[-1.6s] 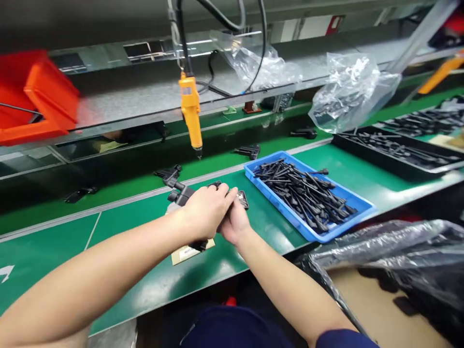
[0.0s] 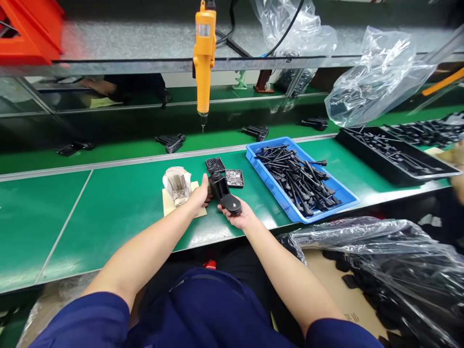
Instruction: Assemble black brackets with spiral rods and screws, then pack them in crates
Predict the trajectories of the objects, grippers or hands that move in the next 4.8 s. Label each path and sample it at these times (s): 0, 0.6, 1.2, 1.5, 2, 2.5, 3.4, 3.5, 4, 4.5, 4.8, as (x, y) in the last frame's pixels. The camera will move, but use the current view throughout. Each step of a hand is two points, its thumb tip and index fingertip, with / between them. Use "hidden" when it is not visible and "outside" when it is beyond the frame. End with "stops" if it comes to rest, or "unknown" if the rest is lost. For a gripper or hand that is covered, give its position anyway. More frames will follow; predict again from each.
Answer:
black plastic bracket: (223, 192) (227, 196) (227, 202) (229, 203) (229, 205) stops
black spiral rod with knob: hidden (251, 188) (252, 192) (253, 195) (252, 199) (254, 202) (250, 197) (251, 196) (250, 195) (252, 194) (255, 198)
left hand: (208, 174)/(215, 190) (219, 183)/(219, 187) (217, 186)/(220, 191) (223, 191)/(223, 192) (224, 194)/(222, 192) (226, 192)/(226, 193) stops
right hand: (229, 195)/(224, 200) (250, 185)/(246, 188) (251, 195)/(249, 189) (251, 195)/(249, 193) (252, 199)/(250, 193) (254, 189)/(251, 195) (251, 192)/(253, 202) (252, 191)/(254, 202) (251, 195)/(249, 197) (255, 187)/(257, 196) (255, 185)/(256, 197)

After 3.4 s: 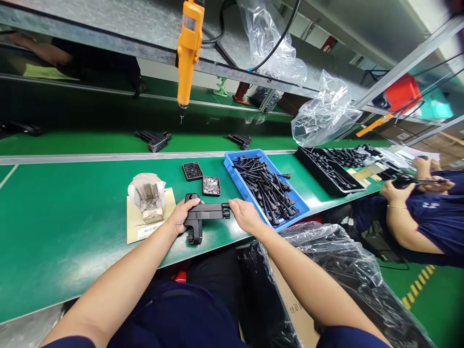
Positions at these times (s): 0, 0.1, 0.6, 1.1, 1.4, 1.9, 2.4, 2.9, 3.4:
right hand: (229, 201)/(229, 210) (230, 199)/(231, 210) (228, 203)/(226, 204) (233, 196)/(233, 204) (233, 194)/(232, 204) (233, 195)/(231, 188) (233, 194)/(233, 185) (230, 193)/(230, 191) (230, 191)/(230, 187)

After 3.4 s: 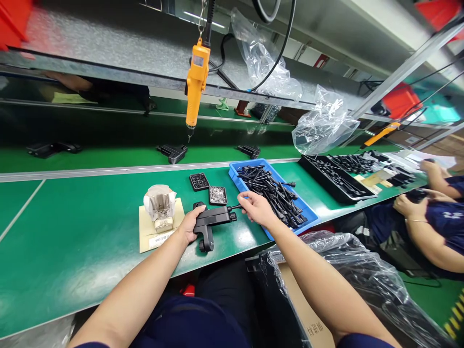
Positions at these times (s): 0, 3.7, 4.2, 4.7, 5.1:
black plastic bracket: (211, 219) (210, 216) (208, 223) (207, 231) (192, 253)
black spiral rod with knob: hidden hidden hidden (278, 230) (248, 240)
right hand: (236, 201)/(236, 196) (258, 163)/(258, 160) (274, 206)/(277, 207) (291, 226)/(288, 231) (253, 235)/(253, 239)

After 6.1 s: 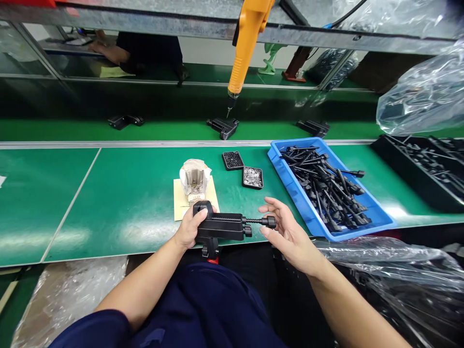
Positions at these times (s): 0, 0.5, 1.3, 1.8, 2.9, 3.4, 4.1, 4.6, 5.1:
black plastic bracket: (219, 227) (226, 225) (231, 226) (230, 226) (226, 232) (225, 232) (176, 234) (179, 222) (191, 210)
black spiral rod with knob: (260, 221) (264, 217) (269, 215) (266, 213) (261, 220) (257, 221) (202, 199) (200, 194) hidden
left hand: (208, 209)/(212, 210) (214, 205)/(219, 208) (223, 205)/(227, 210) (222, 205)/(226, 211) (217, 213)/(221, 211) (218, 215)/(219, 212) (170, 218)/(163, 215) (181, 201)/(167, 204) (193, 166)/(185, 186)
right hand: (263, 222)/(261, 203) (271, 219)/(266, 208) (274, 212)/(269, 205) (270, 215)/(265, 207) (262, 223)/(256, 214) (259, 220)/(256, 215) (199, 248)/(200, 234) (174, 254)/(175, 239) (179, 231)/(183, 230)

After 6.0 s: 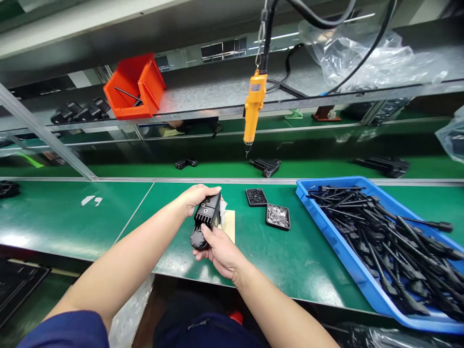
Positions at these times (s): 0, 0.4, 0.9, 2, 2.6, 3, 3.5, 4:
left hand: (222, 189)/(220, 198) (219, 182)/(221, 188) (215, 177)/(215, 188) (215, 178)/(217, 188) (215, 178)/(216, 188) (214, 177)/(216, 188) (215, 178)/(215, 188) (215, 180)/(219, 190)
right hand: (201, 222)/(197, 231) (218, 206)/(221, 221) (219, 198)/(205, 198) (218, 195)/(218, 202) (216, 191)/(216, 196) (219, 193)/(215, 194) (220, 192)/(214, 191) (245, 188)/(239, 182)

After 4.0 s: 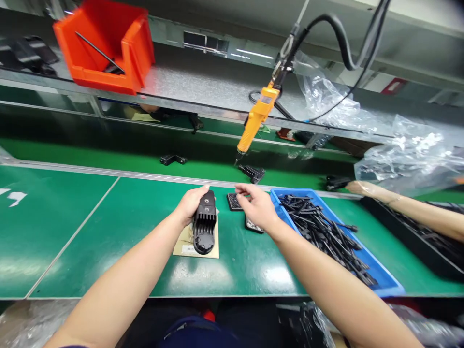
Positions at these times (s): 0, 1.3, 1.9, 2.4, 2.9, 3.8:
orange electric screwdriver: (257, 120) (257, 120) (257, 120) (253, 118) (266, 129) (399, 78)
small black screw: hidden hidden (216, 175) hidden hidden (215, 222)
left hand: (210, 184)/(212, 195) (210, 184)/(213, 192) (217, 181)/(217, 175) (187, 170)/(183, 172) (177, 185)/(175, 180) unknown
right hand: (238, 194)/(231, 187) (235, 203)/(238, 202) (218, 170)/(219, 181) (241, 124)/(251, 121) (251, 132)/(276, 107) (294, 115)/(294, 101)

